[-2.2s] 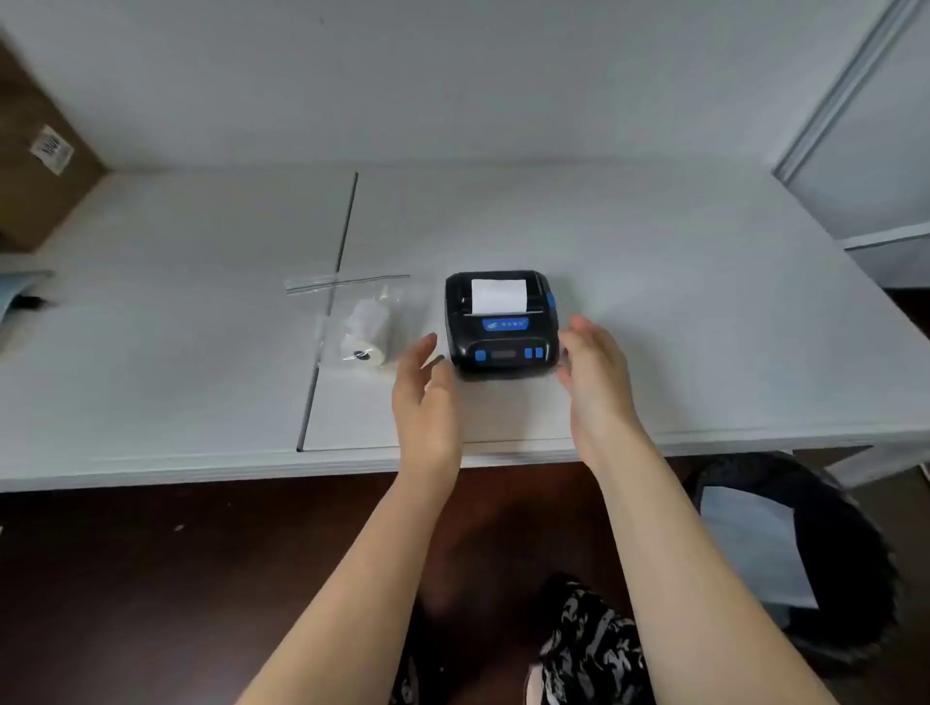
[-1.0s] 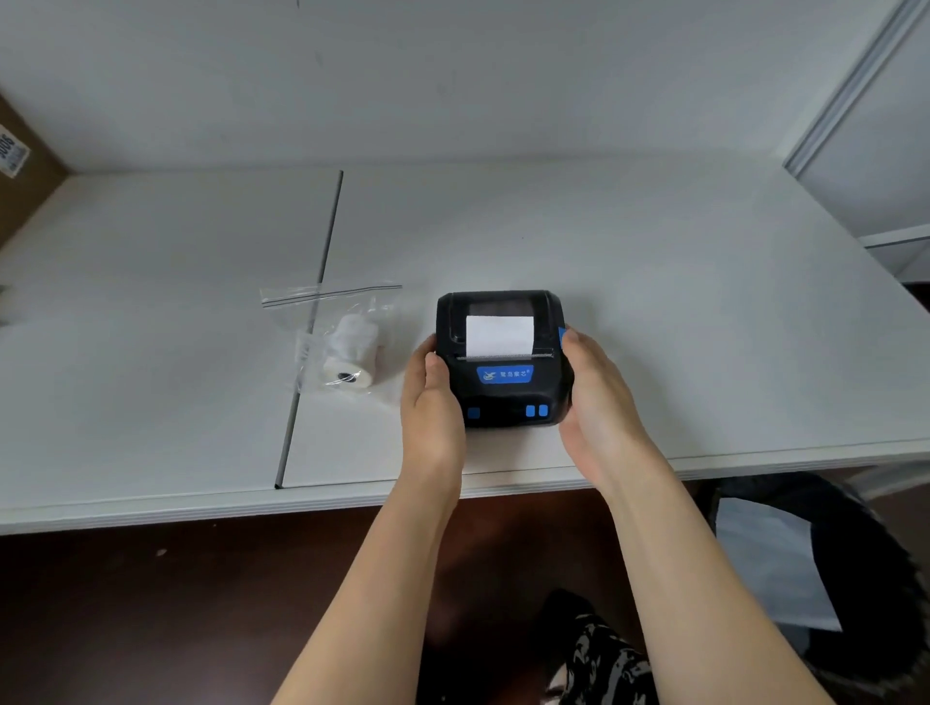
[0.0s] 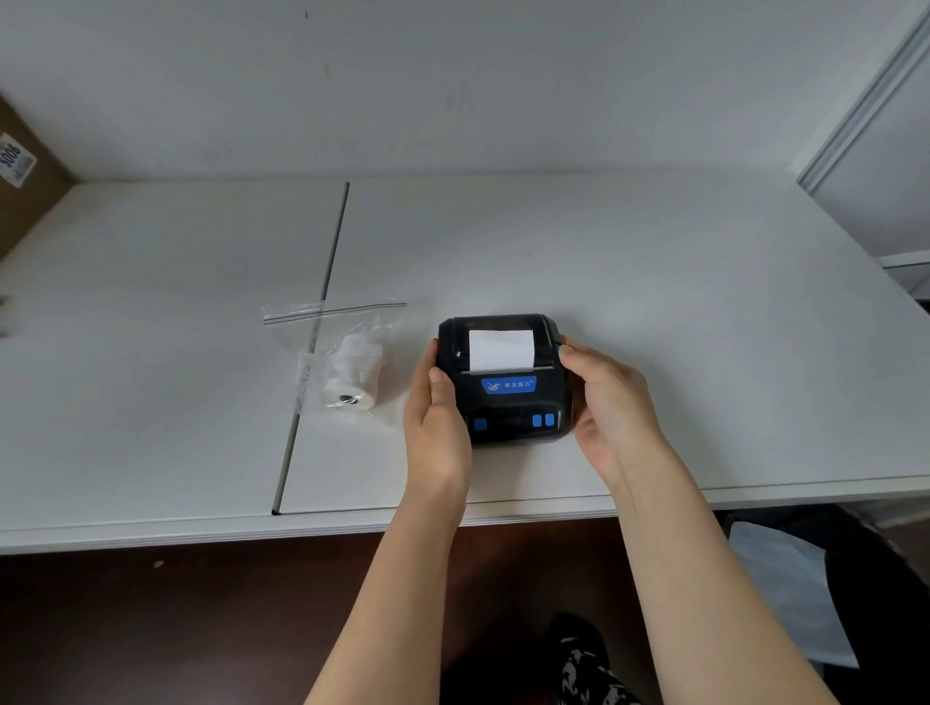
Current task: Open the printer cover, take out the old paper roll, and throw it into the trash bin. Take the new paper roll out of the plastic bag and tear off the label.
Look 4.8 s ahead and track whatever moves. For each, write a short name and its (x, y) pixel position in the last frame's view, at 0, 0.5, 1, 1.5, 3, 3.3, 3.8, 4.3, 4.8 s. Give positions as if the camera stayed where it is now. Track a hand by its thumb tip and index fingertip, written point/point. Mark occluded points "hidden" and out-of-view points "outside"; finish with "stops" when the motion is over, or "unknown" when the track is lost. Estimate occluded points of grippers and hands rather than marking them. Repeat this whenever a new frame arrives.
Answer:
small, nearly used-up paper roll: (501, 350) (498, 345) (498, 343) (497, 343) outside (920, 639) hidden hidden hidden
left hand: (437, 369)/(441, 335) (437, 368)/(444, 332) (438, 345)/(464, 327) (451, 340)/(468, 326) (874, 462)/(866, 484) (927, 489)/(897, 506) (696, 420)/(731, 411) (328, 403)/(308, 380) (326, 376)/(309, 374)
right hand: (557, 355)/(548, 342) (560, 351)/(553, 338) (554, 340)/(545, 324) (540, 342)/(528, 333) outside outside (865, 448)/(855, 421) (509, 366)/(474, 341) (392, 354)/(366, 331)

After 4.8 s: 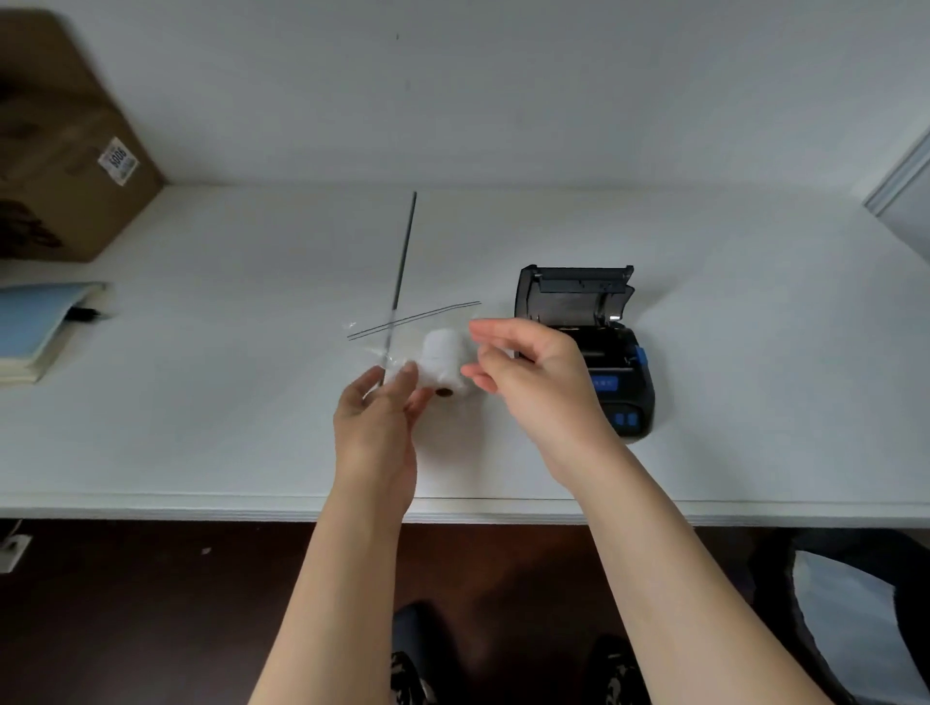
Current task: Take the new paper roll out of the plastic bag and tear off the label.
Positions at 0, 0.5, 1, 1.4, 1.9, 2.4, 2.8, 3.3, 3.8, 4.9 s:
full white paper roll with red label: (446, 362) (439, 398) (454, 415) hidden hidden hidden hidden hidden hidden (453, 409)
clear plastic zip bag: (423, 352) (431, 377) (447, 399) (443, 394) (450, 411) (459, 412) (461, 408) (459, 409) (458, 390) (463, 360)
left hand: (412, 366)/(389, 365) (401, 364)/(417, 357) (436, 361)/(442, 362) (450, 352)/(456, 351) (463, 355)/(470, 353) (468, 357)/(476, 366) (454, 357)/(465, 366) (470, 372)/(469, 353) (450, 345)/(459, 356) (449, 351)/(452, 356)
right hand: (485, 346)/(464, 322) (456, 348)/(445, 330) (460, 350)/(447, 336) (468, 341)/(462, 339) (465, 347)/(463, 350) (481, 339)/(476, 351) (493, 333)/(477, 353) (466, 348)/(466, 357) (490, 344)/(485, 351) (496, 374)/(501, 351)

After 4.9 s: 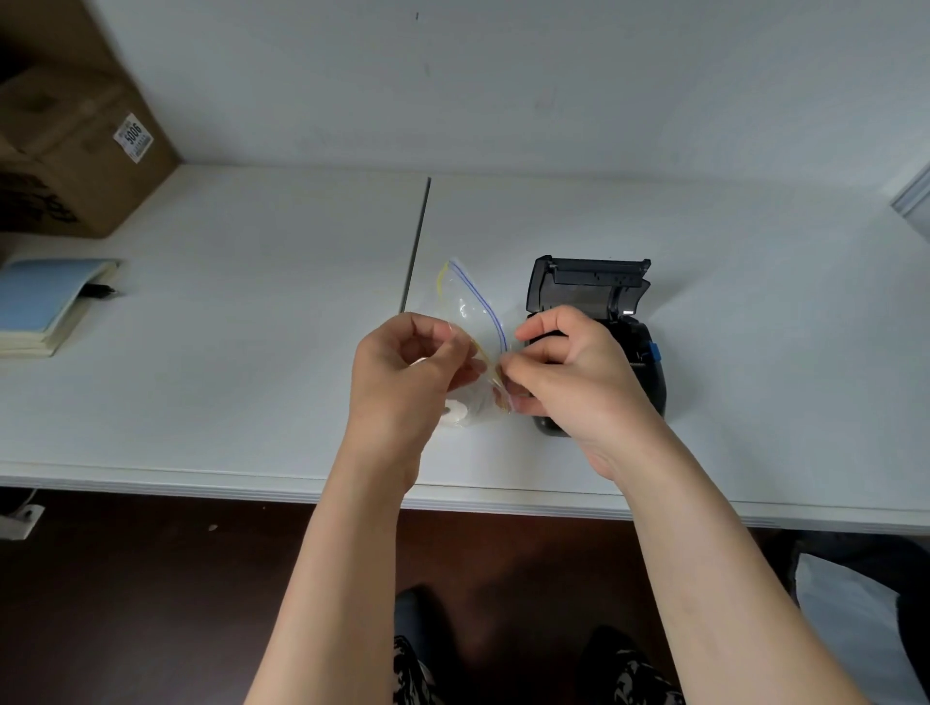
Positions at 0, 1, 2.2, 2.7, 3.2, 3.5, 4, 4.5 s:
full white paper roll with red label: (462, 398) (449, 387) (469, 353) (512, 329) (564, 304) (557, 301) (570, 315) (571, 314)
clear plastic zip bag: (475, 349) (457, 367) (450, 351) (437, 343) (425, 339) stops
left hand: (461, 340)/(464, 345) (430, 374)/(432, 376) (395, 350)/(390, 332) (382, 344)/(371, 326) (359, 341)/(317, 309) (528, 315)/(540, 275) (522, 291)/(571, 309) (578, 342)/(579, 302)
right hand: (507, 364)/(513, 341) (479, 381)/(445, 340) (460, 399)/(481, 326) (469, 362)/(512, 283) (535, 317)/(572, 253) (532, 315)/(564, 252) (600, 343)/(603, 258) (606, 319)/(607, 284)

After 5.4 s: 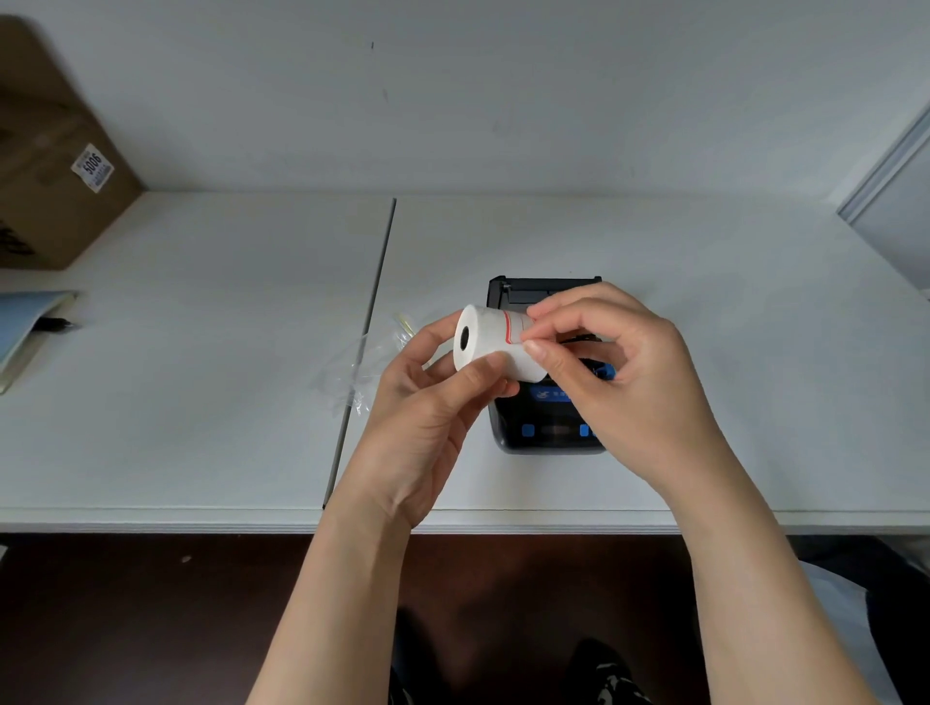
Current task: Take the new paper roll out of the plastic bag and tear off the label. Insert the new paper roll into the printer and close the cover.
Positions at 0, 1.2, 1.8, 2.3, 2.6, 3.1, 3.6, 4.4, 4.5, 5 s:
full white paper roll with red label: (498, 343) (497, 339) (485, 325) (542, 359) (562, 341) (562, 327) (549, 351) (548, 356) (548, 357) (551, 372)
left hand: (507, 363)/(492, 316) (534, 380)/(475, 272) (485, 343)/(480, 322) (532, 345)/(513, 339) (542, 367)/(534, 334) (530, 359)/(528, 344) (522, 378)/(539, 360) (520, 377)/(534, 373) stops
right hand: (535, 342)/(521, 342) (533, 348)/(526, 338) (566, 352)/(559, 354) (563, 380)/(551, 308) (588, 341)/(576, 308) (578, 339)/(572, 293) (563, 358)/(553, 319) (624, 294)/(621, 267) (602, 291)/(599, 259) (590, 344)/(589, 328)

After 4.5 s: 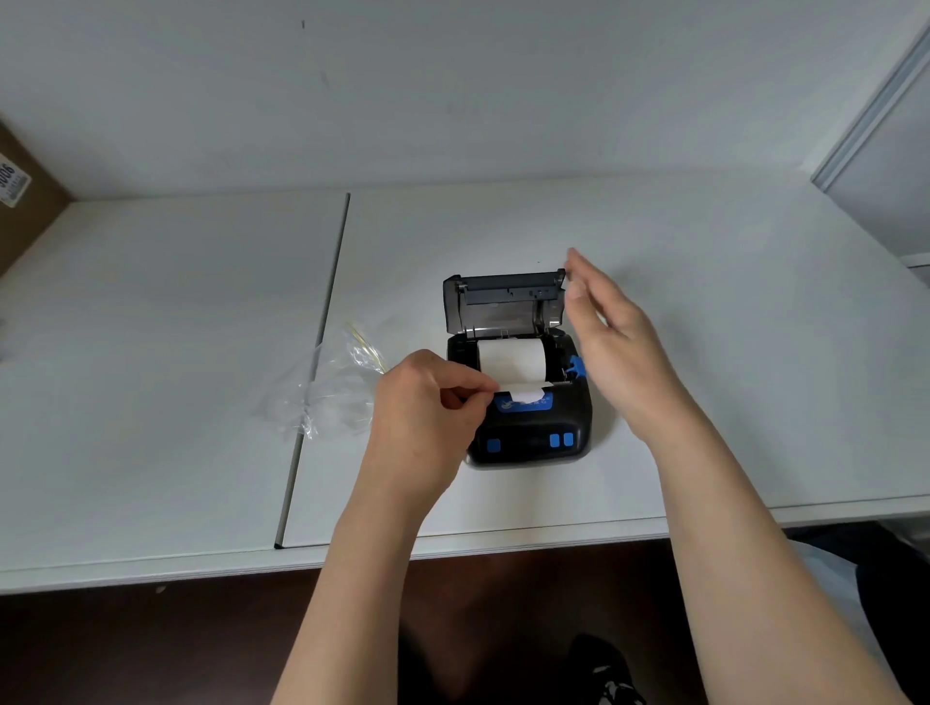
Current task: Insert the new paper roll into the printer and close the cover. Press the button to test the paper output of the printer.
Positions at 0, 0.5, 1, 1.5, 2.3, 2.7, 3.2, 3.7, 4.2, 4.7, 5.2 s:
black portable printer with blue buttons: (522, 400) (521, 396) (519, 396) (518, 397) (519, 396) (518, 395) (518, 395) (518, 386) stops
left hand: (481, 386)/(497, 379) (481, 392)/(497, 381) (465, 352)/(452, 352) (463, 366)/(456, 359) (492, 469)/(471, 412) (510, 443)/(469, 381) (497, 443)/(465, 384) (497, 436)/(463, 380) (499, 433)/(460, 378) stops
right hand: (566, 286)/(562, 250) (558, 344)/(555, 326) (557, 362)/(561, 324) (565, 374)/(564, 329) (596, 418)/(589, 392) (577, 397)/(568, 358) (582, 417)/(567, 363) (581, 447)/(566, 357) (580, 456)/(563, 360) (575, 453)/(565, 355) (576, 449)/(567, 350)

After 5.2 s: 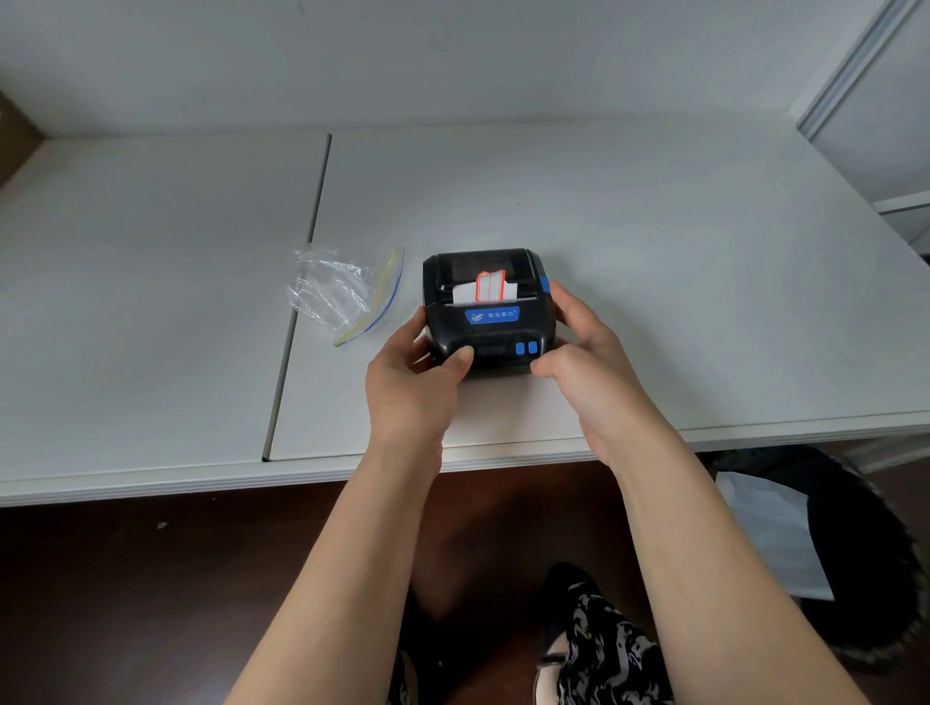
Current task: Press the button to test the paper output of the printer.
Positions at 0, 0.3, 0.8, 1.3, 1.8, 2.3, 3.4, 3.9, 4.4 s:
left hand: (469, 350)/(434, 303) (468, 349)/(433, 300) (479, 369)/(427, 294) stops
right hand: (543, 372)/(538, 282) (546, 373)/(540, 280) (532, 378)/(536, 288) (530, 370)/(539, 287) (531, 369)/(538, 286) (535, 369)/(537, 283) (532, 341)/(536, 286) stops

